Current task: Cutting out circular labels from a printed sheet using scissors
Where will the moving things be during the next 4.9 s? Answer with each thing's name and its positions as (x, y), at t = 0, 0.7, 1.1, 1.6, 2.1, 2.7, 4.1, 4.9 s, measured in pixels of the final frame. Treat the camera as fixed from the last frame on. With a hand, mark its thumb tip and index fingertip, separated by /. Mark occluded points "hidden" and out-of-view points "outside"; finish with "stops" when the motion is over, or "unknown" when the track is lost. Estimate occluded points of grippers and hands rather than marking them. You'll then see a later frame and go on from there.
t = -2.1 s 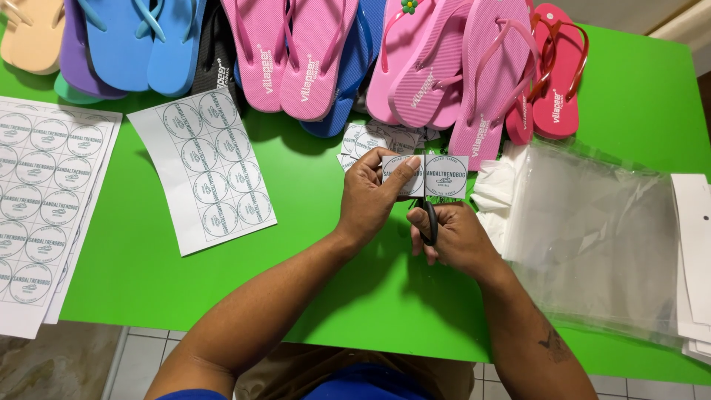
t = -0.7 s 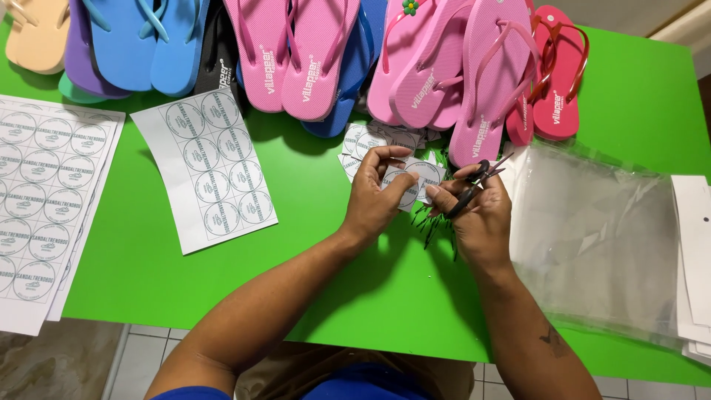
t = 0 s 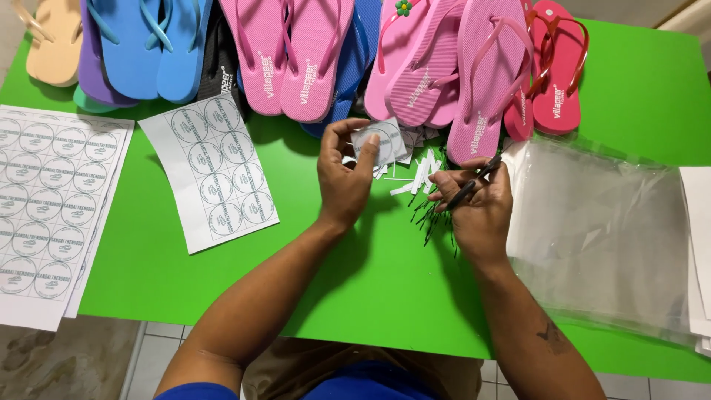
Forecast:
black-handled scissors: (471, 184) (448, 195) (432, 203) (423, 201) (445, 195) (437, 208) (490, 176) (489, 179)
sheet of eight circular labels: (212, 172) (212, 172) (212, 172) (212, 172) (229, 169) (346, 249) (385, 161) (385, 173)
small cut label pieces: (379, 142) (367, 158) (367, 158) (367, 158) (367, 158) (367, 158) hidden hidden
left hand: (374, 138)/(366, 125) (393, 148)/(392, 147) (360, 134)/(361, 135) (149, 147)/(141, 152) (157, 129)/(159, 126) (356, 187)/(358, 183) (296, 165)/(345, 155) (394, 241)/(409, 219)
right hand: (439, 172)/(464, 165) (442, 179)/(420, 193) (405, 197)/(411, 219) (400, 199)/(408, 218) (418, 190)/(418, 208) (390, 233)/(405, 196) (457, 166)/(488, 165) (456, 169)/(486, 165)

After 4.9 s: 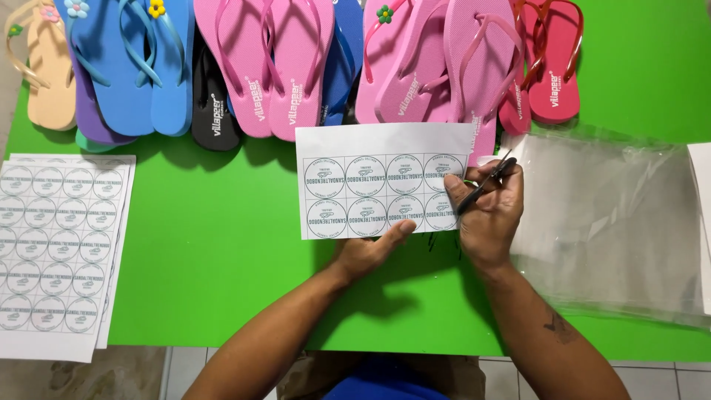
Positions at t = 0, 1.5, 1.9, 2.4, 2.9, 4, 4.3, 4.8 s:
black-handled scissors: (487, 183) (410, 231) stops
sheet of eight circular labels: (383, 181) (355, 139) (357, 144) (360, 146) (358, 148) (353, 146) stops
left hand: (398, 250)/(411, 226) (389, 182)/(387, 176) (386, 183)/(387, 177) (392, 183)/(393, 179) (394, 178)/(395, 172) (390, 179)/(387, 168) (389, 182)/(386, 170) (388, 177)/(383, 165)
right hand: (452, 176)/(483, 170) (399, 236)/(399, 255) (401, 229)/(402, 254) (398, 227)/(404, 255) (398, 226)/(403, 255) (394, 228)/(402, 258) stops

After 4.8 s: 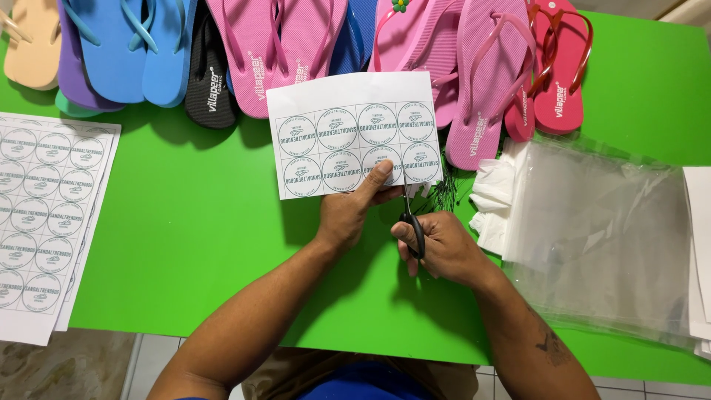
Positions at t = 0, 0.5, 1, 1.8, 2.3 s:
sheet of eight circular labels: (353, 136) (362, 137) stops

